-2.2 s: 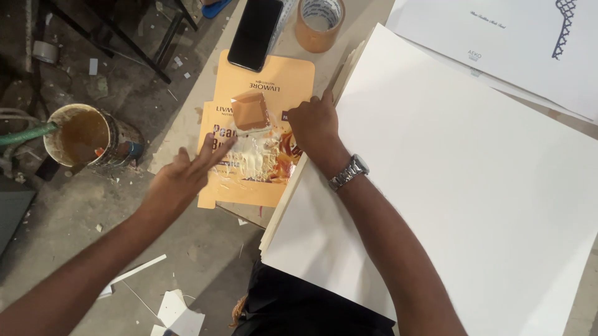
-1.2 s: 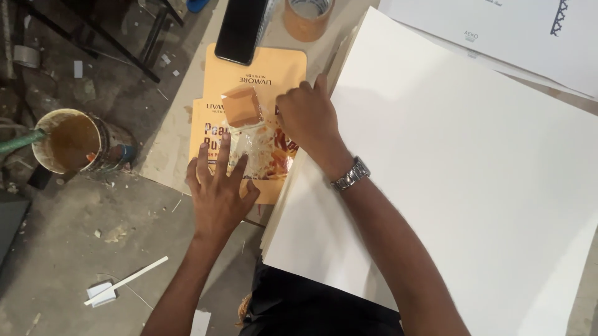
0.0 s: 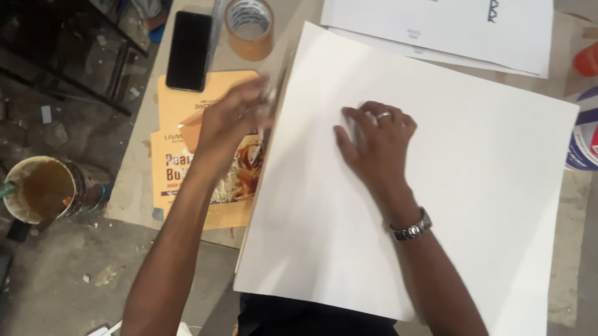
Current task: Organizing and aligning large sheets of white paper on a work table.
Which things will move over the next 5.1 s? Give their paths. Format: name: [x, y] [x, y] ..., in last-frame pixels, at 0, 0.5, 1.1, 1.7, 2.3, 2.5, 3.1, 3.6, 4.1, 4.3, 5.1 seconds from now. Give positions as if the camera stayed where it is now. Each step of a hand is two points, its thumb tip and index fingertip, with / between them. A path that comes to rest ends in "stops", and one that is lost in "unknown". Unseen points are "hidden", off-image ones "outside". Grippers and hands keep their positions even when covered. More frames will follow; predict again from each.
left hand: [262, 116]/[268, 87] [298, 37]/[304, 21] [294, 39]/[301, 31] [291, 41]/[298, 35] [293, 43]/[303, 34] [286, 68]/[296, 60] [252, 195]/[263, 188] [227, 293]/[237, 290] [239, 270]/[247, 264] [226, 276]/[235, 271] [290, 44]/[307, 26]
right hand: [341, 128]/[347, 113] [334, 147]/[337, 113] [336, 148]/[339, 112] [335, 149]/[339, 113] [334, 149]/[338, 113] [334, 148]/[339, 114] [334, 150]/[338, 117] [335, 151]/[339, 119] [334, 148]/[333, 123] [334, 147]/[330, 127] [321, 169]/[327, 134]

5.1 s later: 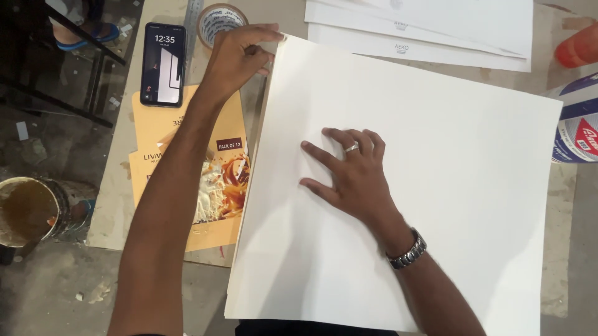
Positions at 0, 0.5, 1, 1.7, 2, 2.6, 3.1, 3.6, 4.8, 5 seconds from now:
left hand: [265, 56]/[280, 37] [247, 178]/[257, 170] [224, 316]/[223, 311] [202, 225]/[191, 202] [198, 240]/[194, 224] [269, 50]/[279, 36] [273, 44]/[278, 44] [272, 31]/[281, 31] [217, 312]/[231, 311] [221, 295]/[231, 285]
right hand: [302, 183]/[306, 147] [309, 172]/[307, 146] [313, 171]/[309, 146] [313, 171]/[310, 145] [316, 171]/[313, 145] [314, 172]/[310, 145] stops

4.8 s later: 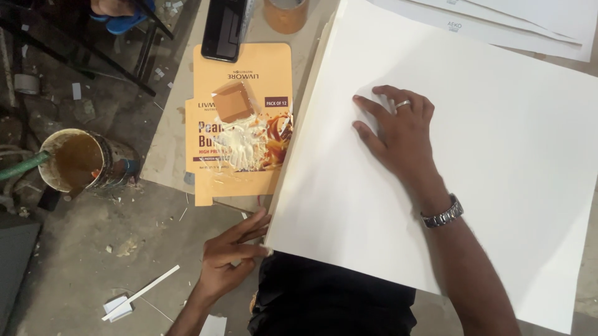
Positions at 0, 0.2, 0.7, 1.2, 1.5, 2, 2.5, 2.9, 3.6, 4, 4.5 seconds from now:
large white paper sheet with AMBER print: [447, 159] [447, 159] [447, 159] [447, 159] [447, 159] [447, 159] [453, 93] [528, 48] outside outside outside
left hand: [253, 253]/[268, 249] [257, 238]/[269, 228] [328, 277]/[344, 228] [332, 277]/[349, 213] [340, 282]/[348, 207] [345, 266]/[350, 210] [363, 261]/[362, 246] [361, 249]/[355, 210] [358, 241]/[352, 210] [348, 228]/[350, 212] [351, 229]/[348, 214]
right hand: [357, 128]/[358, 103] [356, 130]/[356, 104] [355, 124]/[359, 99] [357, 279]/[363, 224] [356, 271]/[368, 223] [364, 263]/[372, 217] [405, 178]/[397, 162] [504, 120]/[500, 125] [481, 22]/[485, 6] [468, 33]/[473, 28] [451, 28]/[465, 27]

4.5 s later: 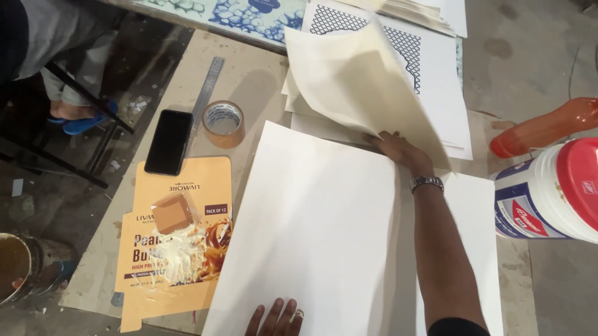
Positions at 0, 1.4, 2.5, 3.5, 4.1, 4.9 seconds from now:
left hand: [298, 329]/[294, 312] outside/[283, 306] outside/[247, 314] [204, 279]/[185, 257] [196, 282]/[186, 267] [249, 151]/[259, 135]
right hand: [365, 139]/[378, 135] [360, 150]/[362, 150] [354, 158]/[357, 149] [282, 266]/[285, 233] stops

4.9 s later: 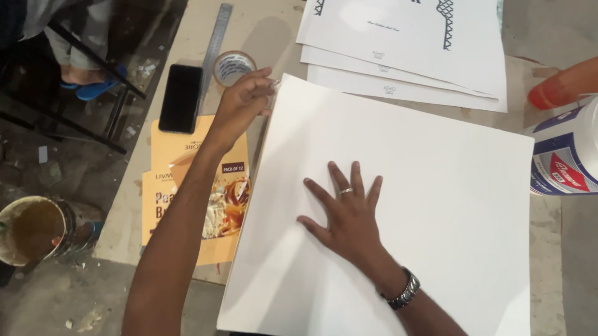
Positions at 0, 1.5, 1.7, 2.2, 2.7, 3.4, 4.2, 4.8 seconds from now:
left hand: [266, 101]/[276, 84] [279, 89]/[281, 77] [275, 93]/[277, 85] [275, 87]/[280, 80] [274, 83]/[282, 74] [274, 73]/[283, 71] [265, 106]/[276, 102] [237, 213]/[251, 203]

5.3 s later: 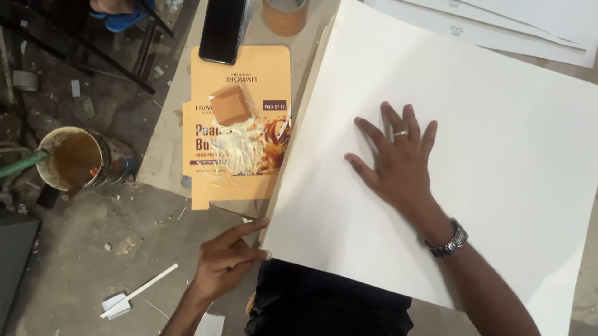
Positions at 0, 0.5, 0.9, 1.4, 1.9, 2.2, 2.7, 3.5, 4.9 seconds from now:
large white paper sheet: [441, 170] [441, 170] [441, 170] [441, 170] [441, 170] [441, 170] [441, 170] [441, 170] outside
left hand: [253, 255]/[264, 250] [251, 242]/[268, 234] [257, 176]/[264, 149] [325, 18]/[338, 0] [306, 78]/[319, 72] [277, 189]/[286, 183] [254, 256]/[265, 253] [331, 259]/[354, 222] [376, 229]/[375, 182]
right hand: [349, 160]/[360, 125] [349, 158]/[360, 123] [347, 158]/[359, 121] [347, 166]/[360, 127] [348, 164]/[361, 125] [348, 162]/[363, 125] [351, 161]/[365, 125] [362, 219]/[367, 183] [437, 20]/[437, 17]

